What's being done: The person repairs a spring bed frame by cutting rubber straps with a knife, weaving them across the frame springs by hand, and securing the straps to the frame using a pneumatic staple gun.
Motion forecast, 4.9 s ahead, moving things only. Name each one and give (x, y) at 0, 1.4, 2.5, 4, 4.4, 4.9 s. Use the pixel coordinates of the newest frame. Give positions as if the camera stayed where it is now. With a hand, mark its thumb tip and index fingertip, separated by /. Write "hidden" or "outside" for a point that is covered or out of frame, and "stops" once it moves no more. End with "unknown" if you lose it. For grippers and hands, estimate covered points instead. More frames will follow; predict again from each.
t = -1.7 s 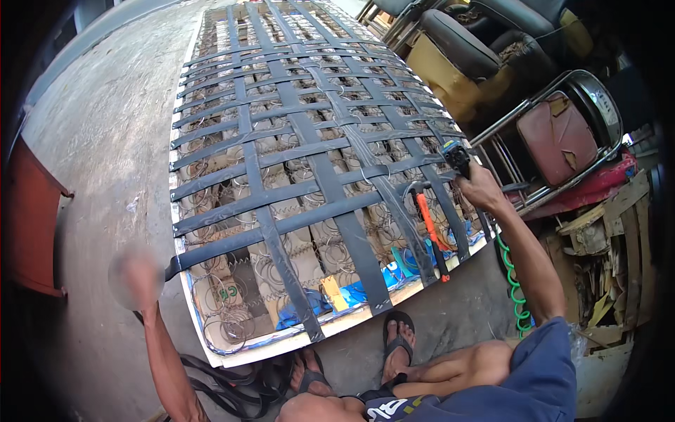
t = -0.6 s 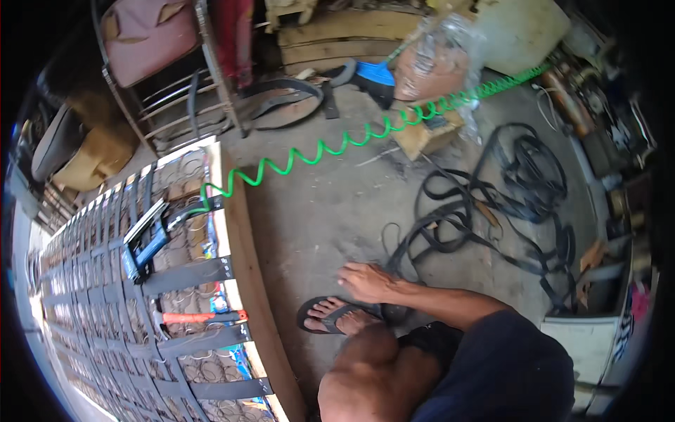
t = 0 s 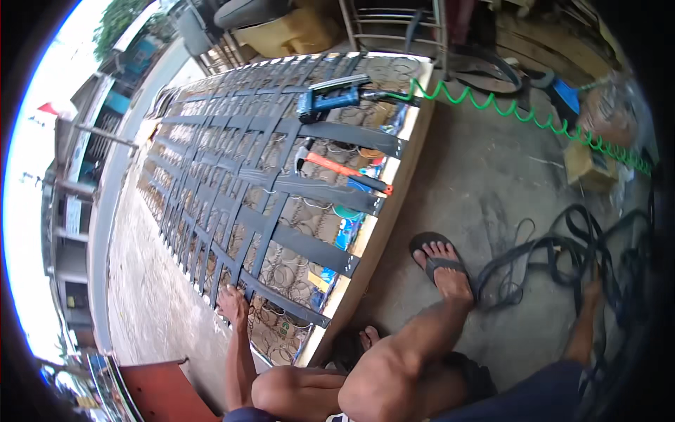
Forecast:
long knife with wooden handle: hidden (185, 376) (185, 385) (167, 395) (128, 261) hidden
long black rubber strap: hidden (250, 365) (244, 353) (239, 383) (256, 360) (259, 326)
left hand: (233, 286)/(230, 288) (245, 338)/(247, 340) (239, 339)/(244, 341) (236, 388)/(241, 390) (251, 362)/(254, 360) (254, 329)/(256, 329)
right hand: (592, 287)/(600, 286) (269, 319)/(260, 287) (266, 353)/(254, 336) (248, 343)/(238, 324) (177, 221)/(154, 193) (565, 260)/(576, 252)

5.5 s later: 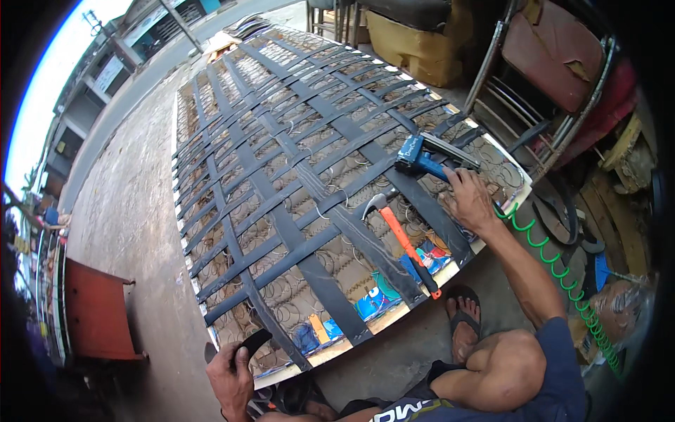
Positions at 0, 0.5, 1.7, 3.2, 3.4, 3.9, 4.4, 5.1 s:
blue pneumatic staple gun: (430, 158) (470, 155) (532, 284) stops
long black rubber strap: (248, 348) (259, 391) (256, 343) (264, 322) (271, 313) (278, 322) (279, 319) (290, 313)
left hand: (242, 350)/(240, 347) (253, 394)/(246, 389) (257, 332)/(255, 328) (270, 310)/(267, 305) (291, 292)/(288, 292) (291, 303)/(288, 301) (294, 299)/(292, 296) (294, 302)/(293, 302)
right hand: (453, 194)/(455, 168) (486, 176)/(485, 157) (544, 357)/(513, 360) (549, 389)/(543, 392) (529, 392)/(514, 402) (420, 338)/(397, 328) (342, 291)/(347, 285) (340, 293)/(341, 294)

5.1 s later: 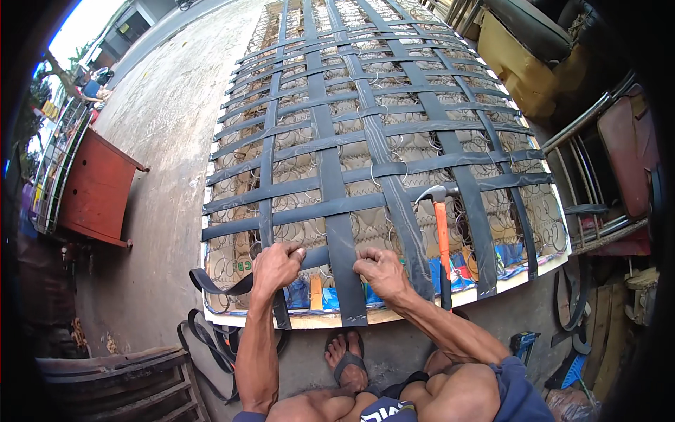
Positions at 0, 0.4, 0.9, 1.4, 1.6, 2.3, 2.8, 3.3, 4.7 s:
long black rubber strap: (295, 262) (280, 274) (303, 259) (291, 259) (294, 260) (288, 275) (286, 271) (286, 281) (366, 239)
left hand: (304, 253)/(303, 252) (324, 250)/(319, 248) (300, 248)/(293, 251) (290, 250)/(287, 256) (299, 251)/(295, 256) (340, 241)/(336, 247) (334, 246)/(341, 240) (333, 258)/(332, 246) (209, 310)/(210, 303)
right hand: (357, 265)/(356, 265) (360, 263)/(360, 258) (343, 255)/(359, 249) (331, 252)/(370, 235) (337, 254)/(378, 238) (341, 258)/(381, 244) (362, 260)/(371, 249) (356, 243)/(371, 247) (467, 214)/(466, 227)

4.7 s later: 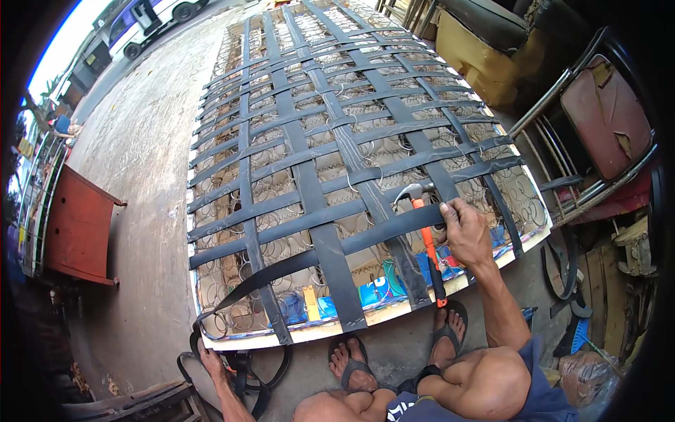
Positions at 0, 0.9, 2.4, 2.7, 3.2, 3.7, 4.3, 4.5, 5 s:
long black rubber strap: (348, 246) (306, 260) (366, 239) (345, 254) (343, 243) (344, 251) (338, 261) (329, 272) (342, 277)
left hand: (205, 341)/(204, 334) (220, 345)/(177, 324) (356, 255)/(340, 223) (332, 250)/(326, 241) (339, 240)/(332, 235) (342, 242)/(331, 242) (352, 241)/(348, 243) (346, 248)/(342, 243) (364, 243)/(367, 248)
right hand: (443, 205)/(444, 217) (552, 177)/(551, 185) (437, 218)/(424, 218) (370, 267)/(376, 256) (359, 270)/(373, 259) (353, 278)/(370, 262) (379, 278)/(379, 273) (375, 278)/(376, 274) (383, 258)/(385, 249)

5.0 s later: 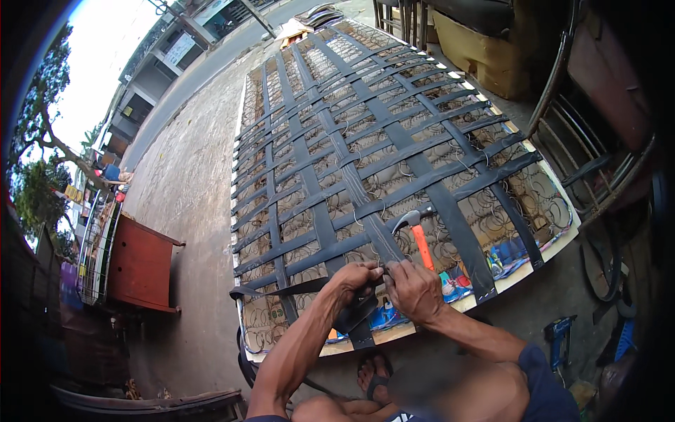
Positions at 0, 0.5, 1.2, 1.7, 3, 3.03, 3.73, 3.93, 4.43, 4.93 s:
long black rubber strap: (359, 301) (363, 302) (356, 305) (359, 311) (377, 282) (378, 281) (377, 289) (383, 264) (417, 243) (339, 288)
claw hammer with orange and black handle: (424, 251) (424, 251) (424, 251) (424, 251) (424, 251) (424, 251) (424, 251) (424, 251) (424, 251) (451, 186)
left hand: (382, 268)/(386, 273) (390, 270)/(390, 275) (389, 275)/(392, 276) (387, 275)/(391, 277) (293, 293)/(293, 285) (293, 293)/(294, 286) (286, 290)/(279, 303) (282, 294)/(279, 302) (405, 277)/(392, 264) (314, 291)/(311, 300)
right hand: (391, 284)/(393, 275) (401, 273)/(404, 267) (398, 279)/(400, 265) (401, 280)/(405, 275) (484, 207)/(493, 212) (487, 202)/(496, 207) (407, 264)/(428, 256) (483, 188)/(504, 194) (447, 205)/(469, 182) (447, 195)/(437, 173)

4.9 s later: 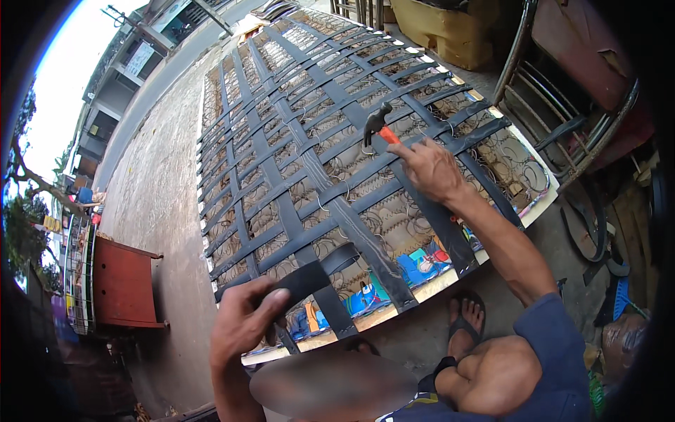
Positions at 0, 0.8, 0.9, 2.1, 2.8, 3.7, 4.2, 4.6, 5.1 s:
long black rubber strap: (304, 281) (331, 267) (329, 264) (369, 249) (320, 274) (365, 260) (359, 252) (384, 242) (384, 248)
claw hammer with orange and black handle: (411, 160) (433, 148) stops
left hand: (277, 287)/(278, 297) (343, 232)/(324, 244) (340, 232)/(321, 244) (363, 241)/(346, 252) (376, 243)/(360, 239) (361, 293)/(351, 283) (333, 257)/(326, 268) (378, 253)/(361, 262) (288, 226)/(284, 219)
right hand: (408, 171)/(394, 149) (388, 251)/(392, 249) (383, 260)/(388, 256) (382, 282)/(383, 261) (385, 245)/(379, 239) (402, 237)/(402, 227) (407, 235)/(408, 223) (465, 195)/(469, 184) (522, 142)/(523, 136)

